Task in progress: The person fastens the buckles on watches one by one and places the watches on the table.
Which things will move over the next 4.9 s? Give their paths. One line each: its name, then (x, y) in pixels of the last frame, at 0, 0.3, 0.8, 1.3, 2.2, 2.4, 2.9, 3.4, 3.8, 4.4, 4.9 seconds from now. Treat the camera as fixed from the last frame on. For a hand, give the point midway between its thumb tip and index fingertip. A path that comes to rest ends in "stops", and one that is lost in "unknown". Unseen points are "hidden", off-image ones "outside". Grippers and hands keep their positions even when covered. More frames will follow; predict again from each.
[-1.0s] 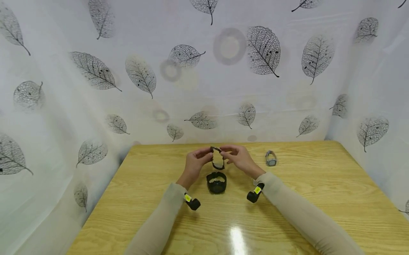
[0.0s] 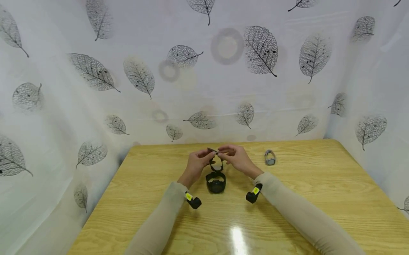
right hand: (218, 152) (217, 151) (219, 152) (217, 153) (218, 152) (220, 148) (215, 143) (210, 147) (214, 144) (220, 145) (221, 143)

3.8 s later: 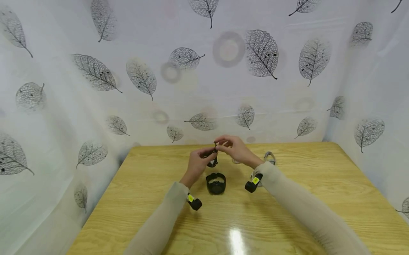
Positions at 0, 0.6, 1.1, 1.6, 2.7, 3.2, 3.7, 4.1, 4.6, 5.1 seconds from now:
right hand: (214, 145) (220, 146) (222, 144) (223, 143) (222, 145) (223, 146) (223, 145) (224, 146) (223, 147) (221, 150)

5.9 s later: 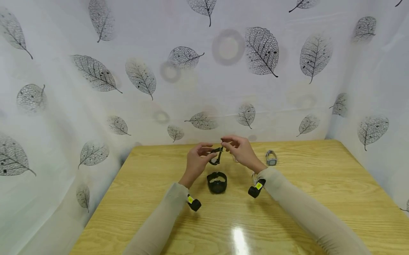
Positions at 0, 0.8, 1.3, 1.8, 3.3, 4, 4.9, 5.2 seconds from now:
right hand: (221, 141) (218, 148) stops

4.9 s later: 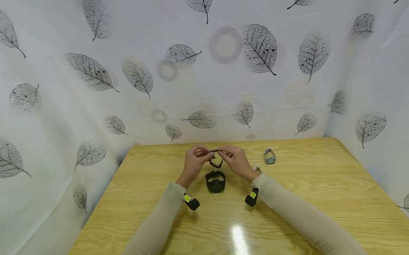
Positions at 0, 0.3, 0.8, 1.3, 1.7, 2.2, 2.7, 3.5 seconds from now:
small black wristwatch: (216, 159) (217, 157) (215, 157) (211, 153) (209, 152) (206, 152) (206, 155) (206, 156)
left hand: (211, 152) (211, 151) (210, 153) (205, 150) (203, 149) (201, 149) (201, 152) (202, 153)
right hand: (217, 151) (216, 150) (214, 148) (215, 149) (214, 150) (210, 148) (208, 152) (209, 152)

